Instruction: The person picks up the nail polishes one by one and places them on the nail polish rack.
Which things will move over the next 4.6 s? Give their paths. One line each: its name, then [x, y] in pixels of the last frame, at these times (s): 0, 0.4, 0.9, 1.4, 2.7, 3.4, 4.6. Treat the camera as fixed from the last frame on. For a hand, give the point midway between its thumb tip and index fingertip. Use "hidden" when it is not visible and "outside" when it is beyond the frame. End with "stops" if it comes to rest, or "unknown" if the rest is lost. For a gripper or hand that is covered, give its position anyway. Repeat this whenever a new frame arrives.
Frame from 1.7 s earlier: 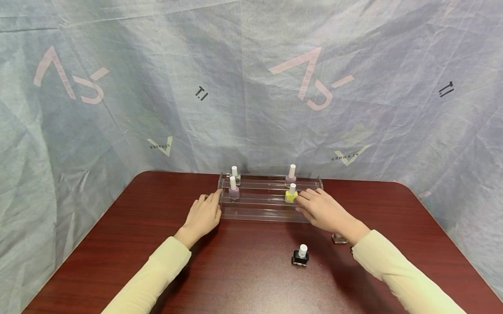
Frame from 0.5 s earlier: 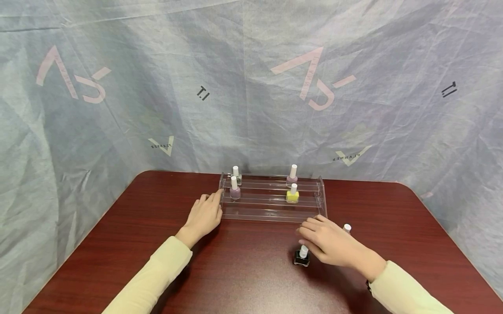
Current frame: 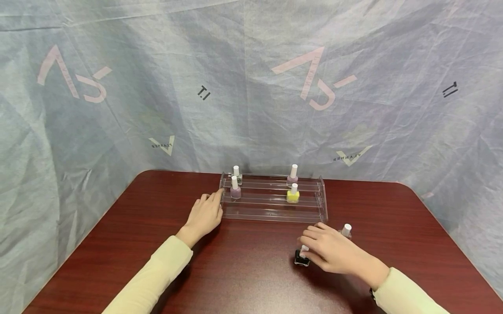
black nail polish bottle: [303, 256] [302, 256] [302, 256] [301, 252] [280, 228] [264, 215] [243, 205]
right hand: [302, 251] [304, 255] [305, 254] [304, 249] [283, 224] [264, 211] [243, 199]

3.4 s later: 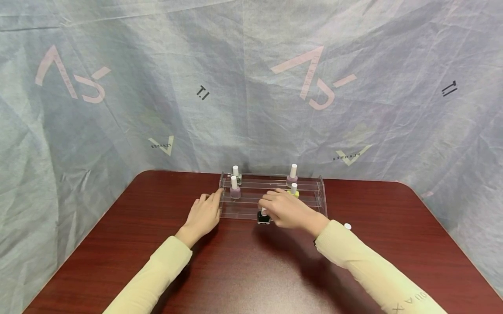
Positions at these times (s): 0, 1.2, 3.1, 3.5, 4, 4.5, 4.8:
black nail polish bottle: [264, 215] [243, 205] [233, 206] stops
right hand: [264, 211] [243, 199] [232, 202] [233, 201] [236, 198] [248, 202] [256, 206]

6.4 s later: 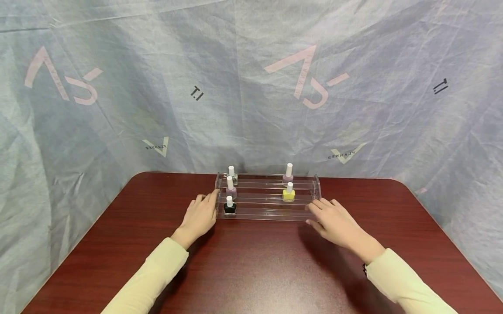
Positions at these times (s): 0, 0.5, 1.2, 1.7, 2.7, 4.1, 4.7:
brown nail polish bottle: [339, 231] [339, 231] [339, 231] [338, 233] [338, 233] [317, 223] [305, 218]
right hand: [307, 216] [325, 221] [337, 225] [340, 228] [341, 229] [320, 220] [308, 215]

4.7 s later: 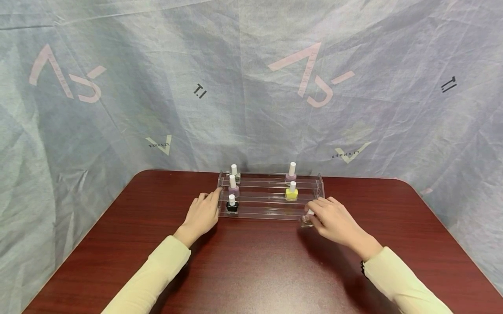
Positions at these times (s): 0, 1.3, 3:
brown nail polish bottle: [308, 219] [292, 206] hidden
right hand: [311, 215] [293, 202] unknown

